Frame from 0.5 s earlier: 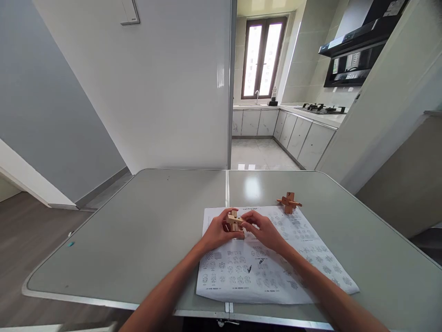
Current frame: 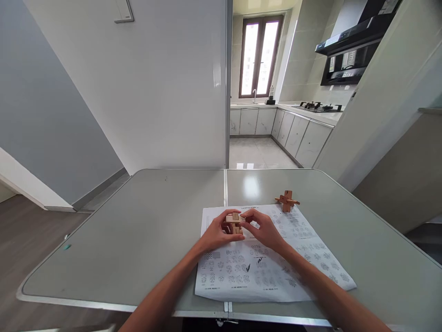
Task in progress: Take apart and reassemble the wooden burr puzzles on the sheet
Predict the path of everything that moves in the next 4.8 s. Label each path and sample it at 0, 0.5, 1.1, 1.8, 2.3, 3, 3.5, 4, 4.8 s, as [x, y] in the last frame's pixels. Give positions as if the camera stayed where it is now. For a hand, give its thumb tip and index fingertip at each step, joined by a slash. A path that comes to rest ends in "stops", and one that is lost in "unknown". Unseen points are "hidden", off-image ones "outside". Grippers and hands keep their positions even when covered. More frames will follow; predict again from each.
light wooden burr puzzle: [234, 221] [235, 219] [227, 212] [227, 212] [225, 211] [234, 217] [232, 217] [232, 216] [236, 220]
light notched wooden puzzle piece: [238, 231] [238, 231] [240, 231] [245, 213] [244, 212] [243, 219] hidden hidden hidden
left hand: [245, 239]/[241, 214] [238, 223]/[241, 213] [237, 222]/[230, 203] [238, 223]/[231, 203] [237, 221]/[228, 202] [242, 229]/[235, 206] [241, 228]/[235, 207] [241, 226]/[233, 205] [243, 234]/[240, 212]
right hand: [241, 222]/[243, 220] [241, 221]/[242, 218] [238, 241]/[236, 218] [246, 223]/[240, 204] [249, 212]/[243, 213] [248, 213]/[239, 213] [242, 220]/[231, 212] [247, 219]/[242, 209] [242, 221]/[235, 217]

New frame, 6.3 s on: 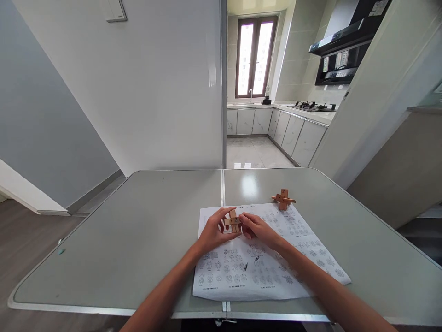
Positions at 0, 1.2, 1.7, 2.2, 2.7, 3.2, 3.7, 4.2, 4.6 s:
light wooden burr puzzle: [234, 221] [266, 200] stops
left hand: [240, 233]/[238, 209] [228, 215]/[228, 213] [213, 211]/[212, 206] [211, 210]/[203, 210] [210, 210]/[206, 208] [200, 202]/[202, 202] [195, 199]/[196, 200] stops
right hand: [241, 215]/[241, 228] [257, 200]/[258, 204] [237, 214]/[239, 222] stops

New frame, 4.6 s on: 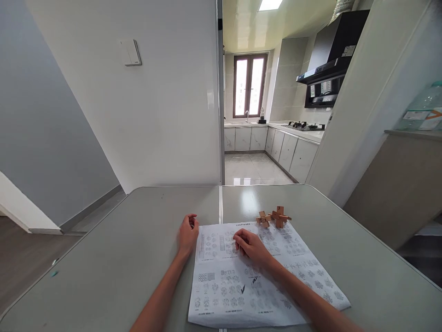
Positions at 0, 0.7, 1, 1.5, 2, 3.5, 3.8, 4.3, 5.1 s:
dark wooden burr puzzle: [280, 218] [280, 218] [280, 218] [280, 218] [280, 213] [240, 226] [229, 243] [229, 238] [232, 239]
left hand: [196, 219]/[197, 217] [195, 217]/[197, 215] [196, 216]/[197, 214] [196, 216]/[198, 215] [197, 217]/[199, 216] [221, 228]/[219, 221] [238, 258]/[237, 230] [239, 255]/[231, 226] [240, 258]/[234, 226]
right hand: [235, 235]/[236, 243] [238, 229]/[239, 236] [257, 215]/[253, 224] [272, 210]/[271, 209] [275, 209]/[272, 210] [246, 229]/[250, 244] [244, 236]/[249, 252] [240, 233]/[236, 236] [240, 234]/[239, 236]

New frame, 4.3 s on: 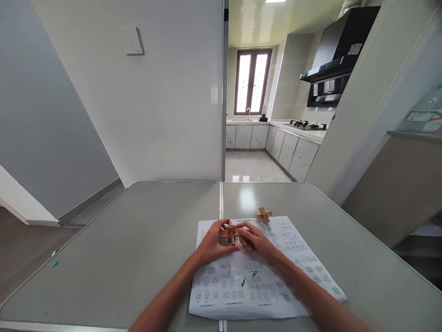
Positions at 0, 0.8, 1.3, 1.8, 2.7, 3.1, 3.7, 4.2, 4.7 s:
dark slotted wooden puzzle slat: hidden hidden hidden [243, 215] [242, 238] stops
left hand: [239, 250]/[232, 222] [240, 253]/[234, 222] [240, 255]/[233, 224] [239, 250]/[230, 222] [240, 250]/[234, 225] [240, 254]/[234, 223] [222, 221]/[228, 227] [233, 228]/[231, 233] [238, 232]/[232, 239]
right hand: [240, 229]/[237, 231] [241, 229]/[239, 232] [241, 228]/[239, 230] [253, 216]/[248, 217] [248, 223]/[244, 229] [241, 230]/[242, 233] [248, 224]/[249, 228] [241, 230]/[235, 225] [248, 222]/[244, 221]

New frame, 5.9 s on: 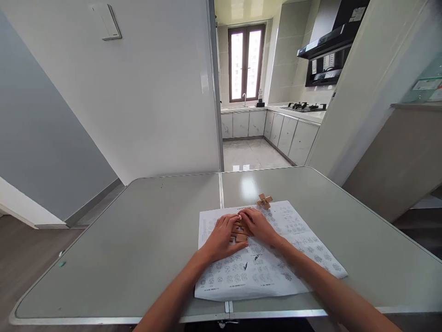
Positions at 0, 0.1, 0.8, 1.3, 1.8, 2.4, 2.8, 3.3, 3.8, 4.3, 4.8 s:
light wooden burr puzzle: [264, 201] [264, 201] [264, 201] [264, 201] [264, 201] [264, 201] [264, 201] [261, 200] [249, 202] [234, 224] [229, 222]
dark wooden burr puzzle: [239, 231] [239, 230] [219, 218] [217, 218] [209, 217] stops
left hand: [247, 246]/[244, 220] [248, 246]/[244, 220] [224, 224]/[223, 210] [226, 224]/[226, 212] [195, 204]/[196, 199] [197, 205]/[198, 203] [197, 205]/[199, 204] [197, 206]/[199, 206] [205, 207]/[207, 206] [241, 238]/[237, 212] [238, 233]/[232, 212]
right hand: [242, 213]/[239, 218] [243, 211]/[240, 216] [244, 210]/[243, 209] [243, 211]/[242, 210] [243, 212]/[241, 214] [245, 209]/[244, 211] [258, 201]/[255, 200] [257, 202]/[257, 201] [250, 203]/[250, 207] [241, 220]/[244, 225] [238, 223]/[233, 226]

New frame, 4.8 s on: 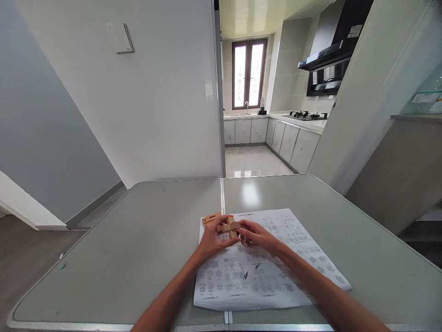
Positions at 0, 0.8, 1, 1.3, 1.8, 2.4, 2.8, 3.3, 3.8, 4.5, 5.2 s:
light wooden burr puzzle: [231, 228] [232, 233] [231, 233] [232, 232] [234, 232] [234, 228] [225, 220] [231, 223] [234, 231] [231, 232] [228, 233]
left hand: [240, 240]/[234, 218] [241, 249]/[234, 226] [241, 249]/[234, 226] [242, 247]/[233, 226] [244, 248]/[237, 224] [230, 223]/[236, 224] [219, 213]/[223, 227] [226, 217]/[227, 231] [233, 223]/[230, 236] [233, 225]/[228, 231] [228, 220]/[216, 232]
right hand: [240, 229]/[234, 232] [238, 238]/[233, 238] [238, 237]/[233, 237] [236, 240]/[236, 237] [238, 239]/[239, 231] [233, 239]/[233, 229] [235, 241]/[234, 233] [234, 236]/[235, 227] [238, 231]/[244, 235] [234, 244]/[240, 250] [234, 244]/[240, 250]

